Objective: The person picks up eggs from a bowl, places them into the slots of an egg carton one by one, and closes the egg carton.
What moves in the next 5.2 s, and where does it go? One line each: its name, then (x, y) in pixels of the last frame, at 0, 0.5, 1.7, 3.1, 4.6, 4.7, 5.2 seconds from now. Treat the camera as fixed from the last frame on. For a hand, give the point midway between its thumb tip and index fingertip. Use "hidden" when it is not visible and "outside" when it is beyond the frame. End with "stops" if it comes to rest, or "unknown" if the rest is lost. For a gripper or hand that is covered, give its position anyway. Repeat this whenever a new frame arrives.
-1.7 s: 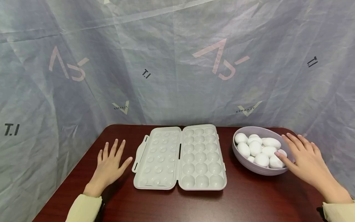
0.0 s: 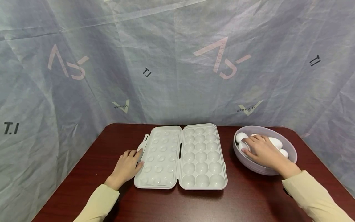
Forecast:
white egg: (243, 147) (244, 148) (244, 147) (228, 134) (195, 128) (195, 129) (193, 130)
left hand: (143, 157) (142, 157) (141, 151) stops
right hand: (243, 146) (242, 146) (243, 147) (228, 133) (194, 129) stops

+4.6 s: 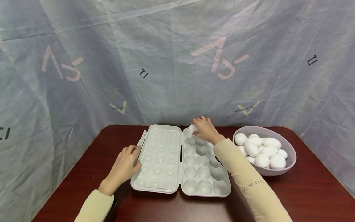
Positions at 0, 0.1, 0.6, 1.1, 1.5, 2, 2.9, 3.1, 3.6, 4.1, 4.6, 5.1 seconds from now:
right hand: (192, 130) (191, 130) (190, 131) (189, 132) (189, 133) (189, 133) (198, 128) (204, 128) (224, 131) (239, 132) (241, 136) (240, 136)

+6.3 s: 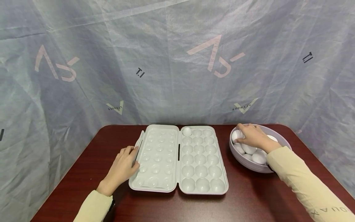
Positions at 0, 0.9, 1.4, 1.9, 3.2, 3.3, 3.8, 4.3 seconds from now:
white egg: (237, 136) (236, 133) (224, 129) (212, 130) (199, 129) (198, 130) stops
right hand: (237, 136) (236, 132) (223, 129) (210, 131) (198, 130) stops

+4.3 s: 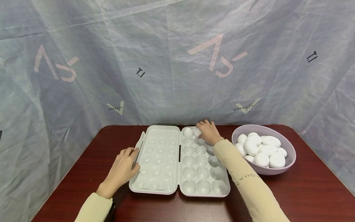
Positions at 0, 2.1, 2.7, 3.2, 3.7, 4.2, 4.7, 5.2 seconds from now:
white egg: (251, 148) (251, 148) (250, 147) (249, 147) (249, 146) (248, 144) (239, 135) (226, 131)
right hand: (197, 133) (240, 134) (247, 143) (247, 146) (247, 146) (245, 141) (238, 134) (224, 129)

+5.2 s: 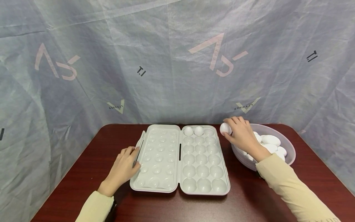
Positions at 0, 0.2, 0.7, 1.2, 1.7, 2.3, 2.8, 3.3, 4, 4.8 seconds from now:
white egg: (226, 129) (221, 129) (213, 128) (210, 129) stops
right hand: (225, 128) (219, 128) (211, 127) (209, 128) stops

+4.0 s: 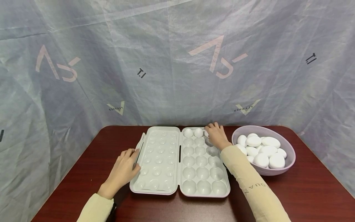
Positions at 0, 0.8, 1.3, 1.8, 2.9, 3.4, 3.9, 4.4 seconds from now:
white egg: (254, 141) (254, 141) (254, 141) hidden (252, 141) (251, 141) (249, 138) (243, 132)
right hand: (207, 133) (208, 131) (213, 126) (235, 129) (251, 142) (251, 141) (249, 139) (243, 133)

